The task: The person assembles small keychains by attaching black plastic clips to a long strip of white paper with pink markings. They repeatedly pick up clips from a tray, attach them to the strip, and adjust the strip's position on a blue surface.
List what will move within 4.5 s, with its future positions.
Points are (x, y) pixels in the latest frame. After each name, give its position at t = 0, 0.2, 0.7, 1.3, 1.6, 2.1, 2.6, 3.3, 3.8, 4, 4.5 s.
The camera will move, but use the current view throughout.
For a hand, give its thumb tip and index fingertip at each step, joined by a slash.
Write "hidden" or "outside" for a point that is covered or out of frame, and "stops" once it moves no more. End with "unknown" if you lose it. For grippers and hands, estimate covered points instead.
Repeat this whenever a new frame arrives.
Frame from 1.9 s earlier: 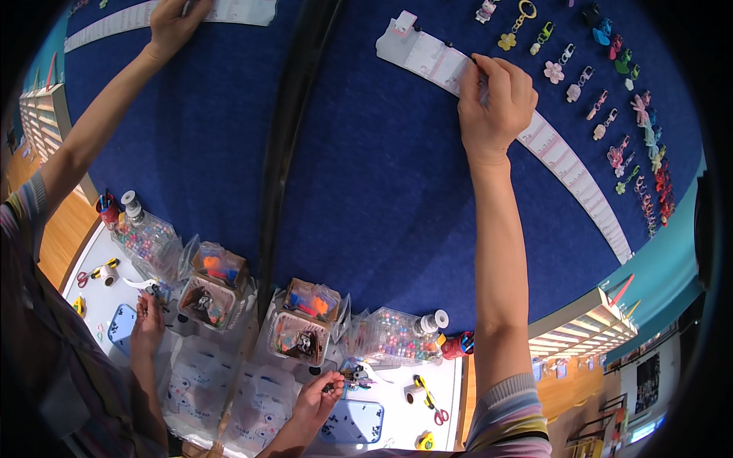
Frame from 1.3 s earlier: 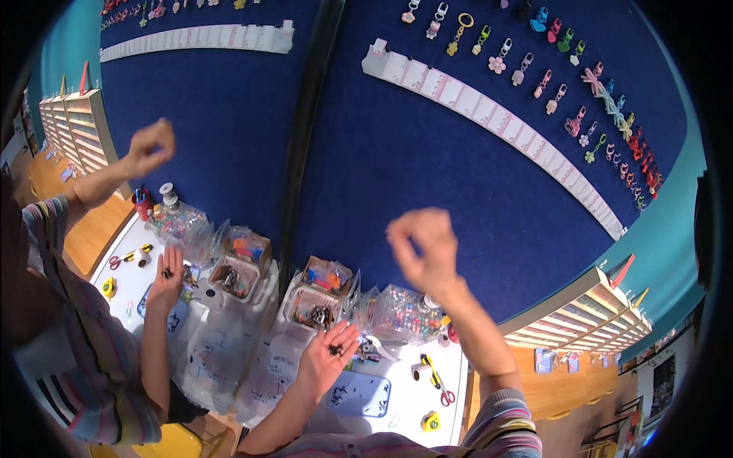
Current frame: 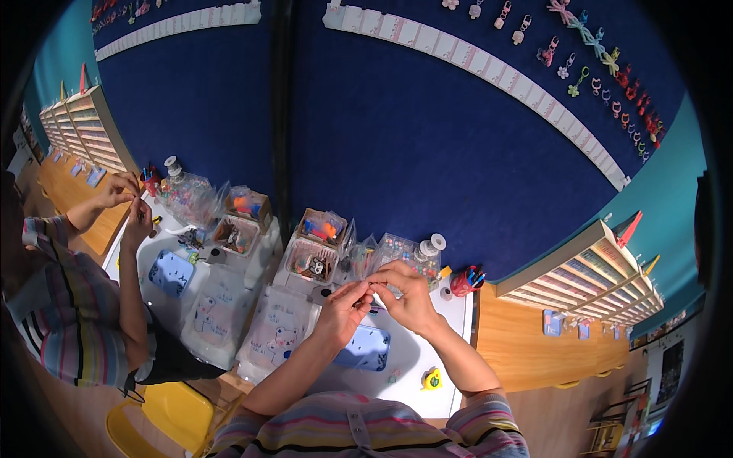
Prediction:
handful of black push pins: (357, 305) (357, 298) (352, 279) (333, 298) (332, 294) (336, 294) (337, 294) (339, 293) (340, 294) (337, 294) (348, 275)
black push pin: (368, 281) (370, 276) (359, 254) (421, 24) (417, 19) (417, 19) (414, 20) stops
left hand: (361, 284)/(365, 284) (360, 279)/(364, 279) (352, 260)/(358, 260) (334, 283)/(338, 284) (333, 281)/(336, 282) (337, 280)/(341, 282) (337, 280)/(341, 282) (339, 278)/(344, 280) (340, 279)/(345, 281) (335, 277)/(348, 277) (328, 248)/(364, 240)
right hand: (375, 287)/(373, 278) (373, 282)/(373, 271) (363, 262)/(363, 254) (430, 32)/(433, 27) (426, 25)/(428, 22) (426, 25)/(427, 21) (425, 27)/(426, 22) (426, 26)/(423, 20) (424, 25)/(423, 18) (427, 33)/(430, 18) (391, 239)/(391, 235)

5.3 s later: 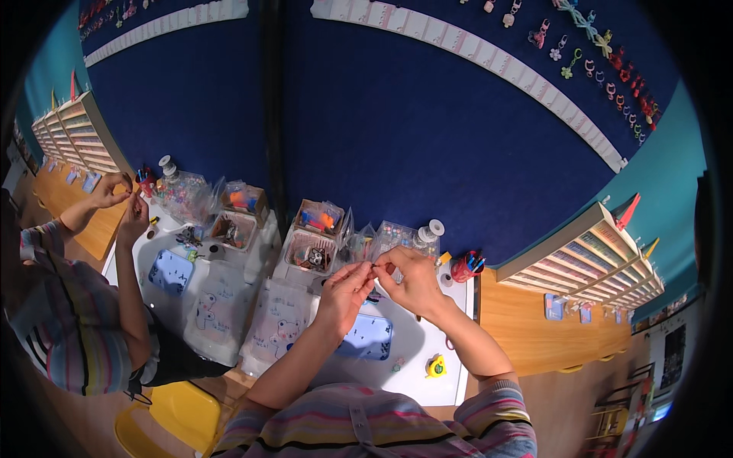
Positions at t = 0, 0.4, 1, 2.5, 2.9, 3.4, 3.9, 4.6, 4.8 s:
handful of black push pins: (357, 290) (364, 278) (348, 280) (339, 289) (340, 288) (345, 289) (327, 292) (344, 296) (355, 297)
black push pin: (373, 267) (373, 257) (439, 61) (423, 14) stops
left hand: (362, 266)/(367, 264) (364, 256)/(375, 255) (348, 260)/(356, 264) (341, 272)/(344, 275) (341, 271)/(345, 275) (346, 273)/(349, 275) (326, 271)/(329, 275) (342, 273)/(345, 287) (346, 271)/(361, 283)
right hand: (379, 270)/(385, 265) (375, 262)/(379, 253) (445, 69)/(450, 68) (435, 20)/(435, 16) (433, 19)/(433, 13) (431, 22)/(438, 10) (400, 21)/(413, 6) (387, 220)/(391, 217) (364, 288)/(368, 281)

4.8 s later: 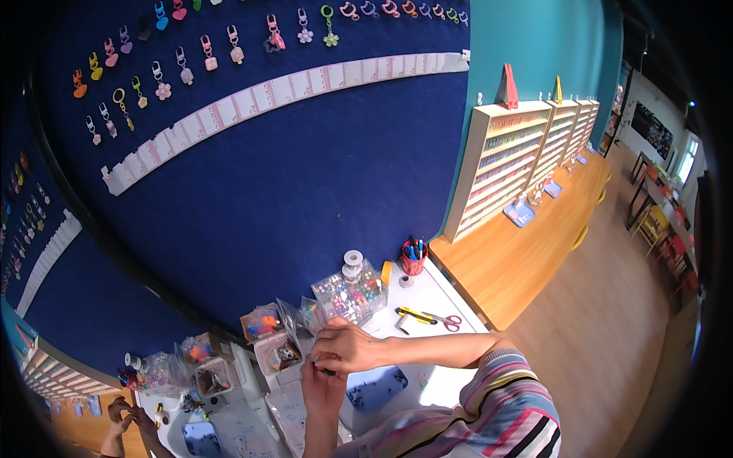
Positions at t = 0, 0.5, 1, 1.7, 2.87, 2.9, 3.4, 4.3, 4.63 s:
handful of black push pins: (328, 371) (338, 377) (349, 384) (344, 369) (327, 371) (327, 370) (325, 372) (329, 370) (322, 368)
black push pin: hidden hidden (343, 365) (334, 347) (206, 103) stops
left hand: (305, 357)/(323, 357) (324, 365)/(340, 362) (337, 366)/(346, 366) (331, 352)/(337, 348) (316, 357)/(322, 352) (316, 357)/(323, 352) (314, 358)/(321, 354) (318, 355)/(324, 351) (308, 355)/(319, 347)
right hand: (322, 365)/(320, 357) (346, 378)/(346, 372) (347, 368)/(348, 360) (340, 350)/(336, 345) (214, 103)/(210, 99) (214, 103)/(210, 99) (213, 104)/(209, 101) (213, 102)/(205, 101) (212, 106)/(204, 94)

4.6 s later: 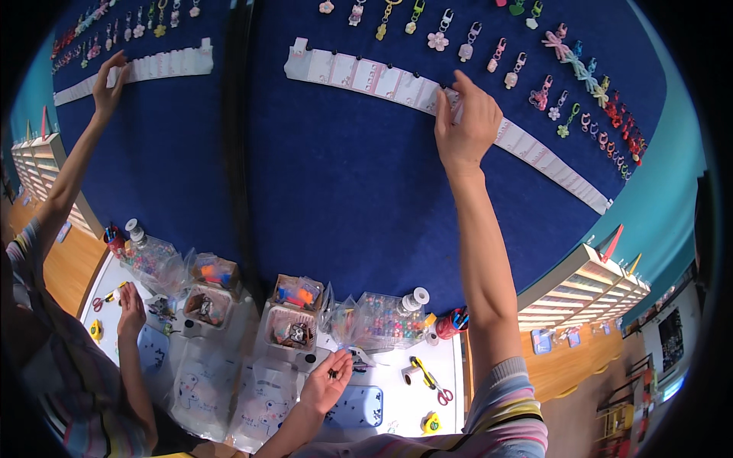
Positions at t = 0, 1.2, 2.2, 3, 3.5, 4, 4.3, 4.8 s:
handful of black push pins: (333, 373) (354, 388) (359, 375) (386, 380) (401, 372) (442, 244) hidden hidden
black push pin: hidden (362, 382) (384, 339) (403, 361) (415, 353) (459, 217) (481, 142) (482, 113)
left hand: (330, 355)/(342, 353) (351, 368)/(367, 362) (360, 354)/(365, 358) (391, 362)/(398, 361) (409, 352)/(413, 356) (459, 216)/(455, 220) (484, 143)/(479, 147) (480, 113)/(477, 117)
right hand: (449, 93)/(458, 79) (371, 386)/(371, 381) (386, 342)/(388, 337) (408, 367)/(411, 362) (474, 330)/(484, 310) (538, 190)/(556, 167) stops

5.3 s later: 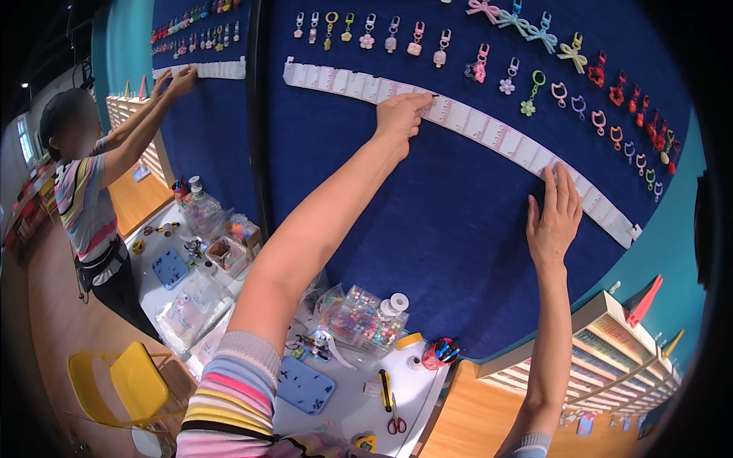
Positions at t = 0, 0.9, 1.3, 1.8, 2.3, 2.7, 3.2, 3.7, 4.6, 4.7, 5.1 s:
long white paper strip with pink markings: (451, 113) (441, 112) (445, 113) (441, 112) (441, 111) (439, 110) (438, 110) (430, 110) stops
handful of black push pins: hidden hidden hidden hidden hidden hidden hidden hidden (320, 148) (307, 149) (290, 132)
black push pin: (433, 96) (415, 92) (414, 92) (411, 91) (413, 92) (413, 92) (413, 92) (416, 95) hidden hidden hidden
left hand: (431, 97)/(432, 101) (412, 90)/(414, 95) (410, 90)/(412, 95) (407, 89)/(410, 93) (408, 89)/(412, 95) (409, 90)/(412, 95) (410, 90)/(413, 94) (415, 93)/(414, 96) (327, 124)/(324, 135) (313, 128)/(308, 137) (290, 117)/(287, 123)
right hand: (540, 197)/(551, 168) (589, 235)/(608, 217) (603, 242)/(622, 231) (609, 239)/(629, 229) (611, 236)/(631, 228) (612, 236)/(631, 228) (618, 241)/(635, 227) (589, 242)/(595, 229) (412, 157)/(406, 146) (382, 143)/(376, 133) (330, 94)/(327, 88)

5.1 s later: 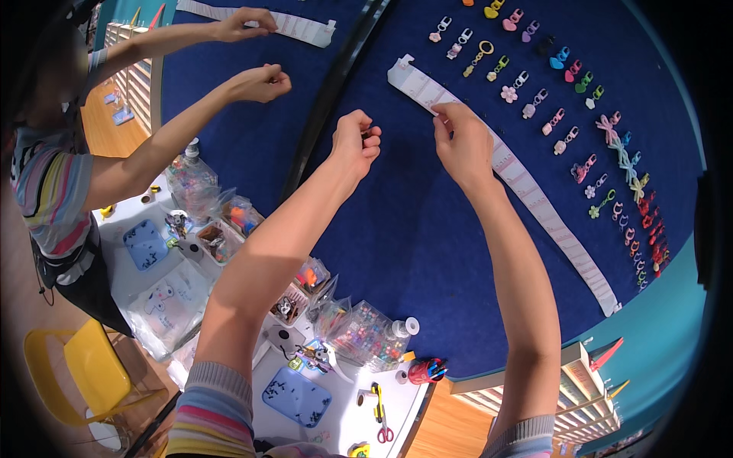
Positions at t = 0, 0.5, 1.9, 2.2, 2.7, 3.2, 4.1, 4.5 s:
long white paper strip with pink markings: (502, 158) (502, 158) (512, 166) (518, 170) (521, 168) (512, 166) (484, 141) (484, 141)
left hand: (372, 119)/(366, 124) (405, 72)/(390, 68) (410, 82)/(402, 81) (411, 80)/(401, 79) (410, 77)/(401, 78) (411, 79)/(398, 81) (385, 181)/(360, 192) (334, 323)/(325, 331)
right hand: (442, 119)/(438, 111) (441, 69)/(433, 60) (423, 51)/(408, 45) (420, 55)/(411, 49) (418, 55)/(415, 51) (417, 52)/(412, 47) (428, 46)/(420, 39) (414, 41)/(401, 34)

